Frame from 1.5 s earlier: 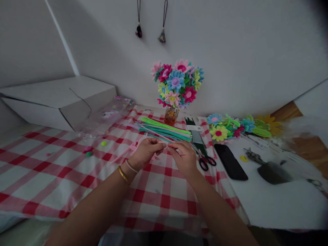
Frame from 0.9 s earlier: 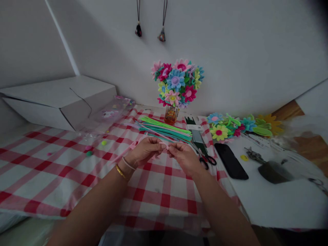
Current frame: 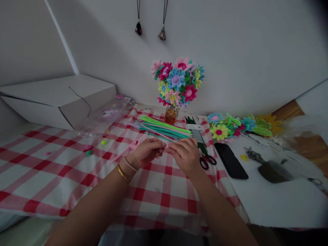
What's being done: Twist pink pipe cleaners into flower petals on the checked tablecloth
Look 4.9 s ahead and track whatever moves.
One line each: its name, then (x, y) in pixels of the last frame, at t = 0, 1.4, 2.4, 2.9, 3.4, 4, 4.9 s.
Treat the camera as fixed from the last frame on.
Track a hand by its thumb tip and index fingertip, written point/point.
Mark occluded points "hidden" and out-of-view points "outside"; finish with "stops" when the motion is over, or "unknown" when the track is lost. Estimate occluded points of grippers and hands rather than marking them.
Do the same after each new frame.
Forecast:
left hand: (165, 144)/(164, 148) (167, 146)/(164, 148) (167, 153)/(166, 153) (166, 142)/(164, 144) stops
right hand: (170, 150)/(168, 148) (170, 148)/(169, 149) (170, 157)/(168, 156) (169, 147)/(167, 146) (169, 147)/(167, 147) stops

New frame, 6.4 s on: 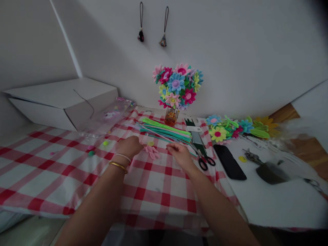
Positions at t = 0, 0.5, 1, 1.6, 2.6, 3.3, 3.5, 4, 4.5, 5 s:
pink pipe cleaner: hidden (131, 161) (147, 138) (162, 155) (162, 152) (165, 156) (165, 155) (167, 152) (166, 151) (165, 150)
left hand: (144, 145)/(138, 146) (135, 146)/(135, 146) (147, 141)/(145, 143) (165, 153)/(163, 153) (164, 151)/(164, 154) (169, 154)/(170, 154) (169, 153)/(170, 153) (170, 151)/(173, 153) (168, 150)/(170, 153) (168, 150)/(170, 152)
right hand: (169, 147)/(166, 147) (169, 148)/(166, 149) (169, 148)/(166, 148) (169, 146)/(167, 150) (171, 146)/(169, 145) (171, 148)/(171, 151) (171, 148)/(171, 149) (173, 146)/(172, 147) (170, 148)/(168, 144) (171, 146)/(170, 146)

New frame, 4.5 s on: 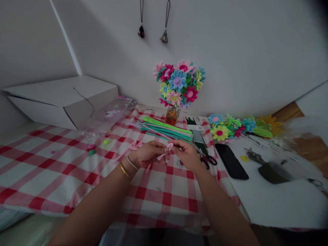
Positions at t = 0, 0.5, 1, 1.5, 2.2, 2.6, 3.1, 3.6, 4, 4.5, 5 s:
pink pipe cleaner: (167, 150) (166, 149) (165, 149) (163, 153) (163, 154) (168, 149) (171, 146) (171, 141) stops
left hand: (170, 149)/(171, 152) (169, 149)/(171, 151) (167, 148)/(167, 151) (168, 152)/(168, 153) (168, 152)/(169, 154) (168, 151)/(169, 154) (168, 145)/(165, 149) (170, 144)/(173, 143) (170, 147)/(169, 144) (172, 147)/(172, 147) (169, 145)/(169, 148)
right hand: (172, 147)/(169, 143) (172, 145)/(171, 145) (173, 146)/(172, 140) (170, 150)/(167, 150) (171, 150)/(168, 150) (171, 150)/(169, 150) (173, 146)/(172, 146) (173, 144)/(172, 145) (174, 145)/(175, 143) (172, 148)/(173, 150) (177, 142)/(176, 142)

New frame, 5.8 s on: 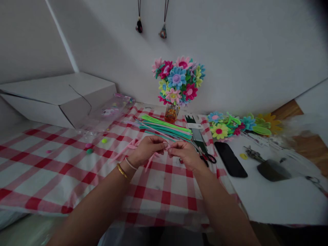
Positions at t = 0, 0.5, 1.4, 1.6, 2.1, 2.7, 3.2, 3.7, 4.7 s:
pink pipe cleaner: (167, 147) (167, 156) (165, 147) (165, 149) (167, 151) (166, 146) (168, 143) stops
left hand: (169, 145)/(168, 146) (167, 158)/(166, 161) (167, 147)/(165, 150) (167, 148)/(165, 152) (168, 153)/(168, 154) (167, 146)/(165, 148) (168, 144)/(168, 146) (170, 147)/(171, 147) (166, 140)/(167, 142)
right hand: (170, 150)/(170, 150) (170, 160)/(168, 159) (168, 151)/(166, 148) (168, 151)/(166, 150) (170, 156)/(171, 161) (169, 151)/(166, 150) (170, 144)/(168, 149) (172, 144)/(172, 152) (173, 142)/(172, 144)

